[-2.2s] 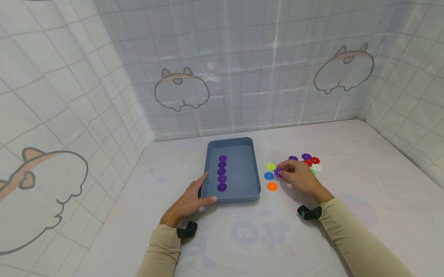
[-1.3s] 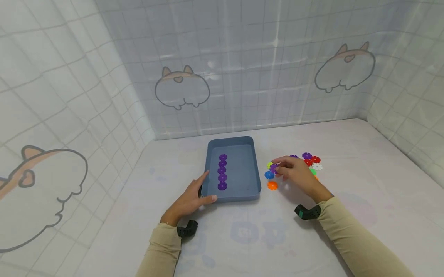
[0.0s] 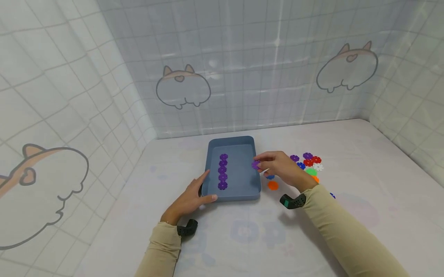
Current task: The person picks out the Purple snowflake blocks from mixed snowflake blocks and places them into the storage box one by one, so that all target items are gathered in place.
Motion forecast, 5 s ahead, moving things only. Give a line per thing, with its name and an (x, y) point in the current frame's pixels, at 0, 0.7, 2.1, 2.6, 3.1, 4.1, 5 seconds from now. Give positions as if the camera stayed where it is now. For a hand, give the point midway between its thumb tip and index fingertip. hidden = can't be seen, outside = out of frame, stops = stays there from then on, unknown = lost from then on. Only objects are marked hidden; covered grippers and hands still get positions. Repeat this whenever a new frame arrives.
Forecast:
purple snowflake block: (256, 165) (238, 167) (233, 179) (232, 183) stops
right hand: (250, 163) (232, 165) (226, 179) (225, 182) (227, 182) (226, 183) (231, 168)

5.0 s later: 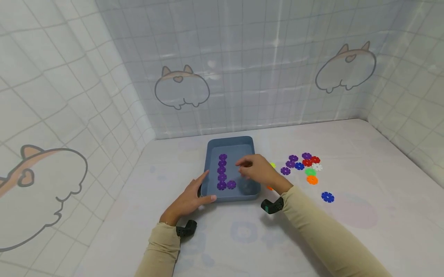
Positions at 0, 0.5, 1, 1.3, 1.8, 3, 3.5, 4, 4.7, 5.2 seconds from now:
right hand: (231, 169) (245, 164) (266, 162) (277, 162) (281, 168) (279, 173) stops

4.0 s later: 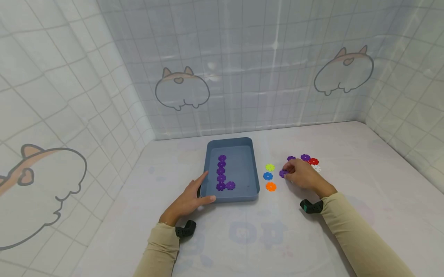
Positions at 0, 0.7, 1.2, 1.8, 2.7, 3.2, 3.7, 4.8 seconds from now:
purple snowflake block: (283, 173) (283, 174) (283, 173) (276, 168) (269, 165) (261, 164) (256, 163) (239, 165)
right hand: (279, 174) (280, 174) (279, 173) (273, 168) (264, 164) (256, 164) (249, 162) (233, 164)

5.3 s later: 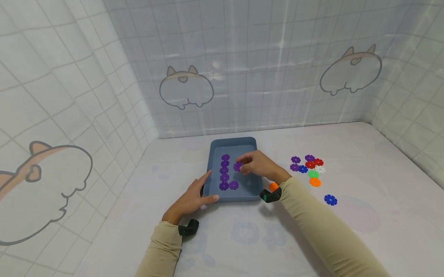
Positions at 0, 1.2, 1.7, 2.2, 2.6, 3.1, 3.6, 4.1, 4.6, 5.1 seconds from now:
purple snowflake block: (238, 167) (235, 175) stops
right hand: (232, 166) (229, 174) (230, 174) (229, 175) (229, 174) (228, 173) (228, 172) (231, 166) (257, 157) (280, 157)

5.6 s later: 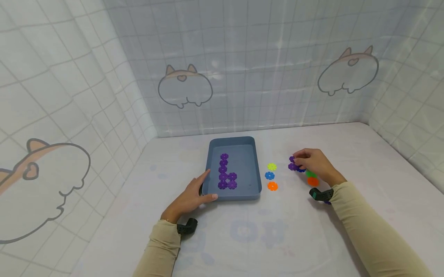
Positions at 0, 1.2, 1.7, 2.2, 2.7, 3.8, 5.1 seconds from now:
purple snowflake block: (293, 166) (294, 166) (293, 166) (290, 164) (285, 161) (254, 155) (238, 158)
right hand: (290, 159) (287, 168) (287, 166) (285, 163) (279, 158) (250, 154) (233, 157)

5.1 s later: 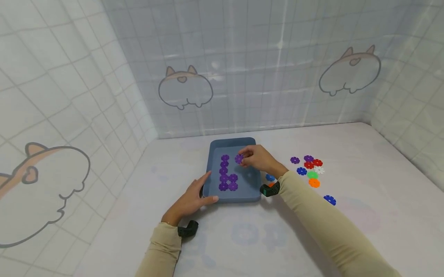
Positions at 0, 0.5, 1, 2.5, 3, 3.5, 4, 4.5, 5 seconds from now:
purple snowflake block: (239, 159) (236, 163) (235, 167) (233, 169) stops
right hand: (234, 159) (231, 162) (229, 167) (227, 168) (227, 169) (229, 160) (262, 150) (291, 149) (305, 150)

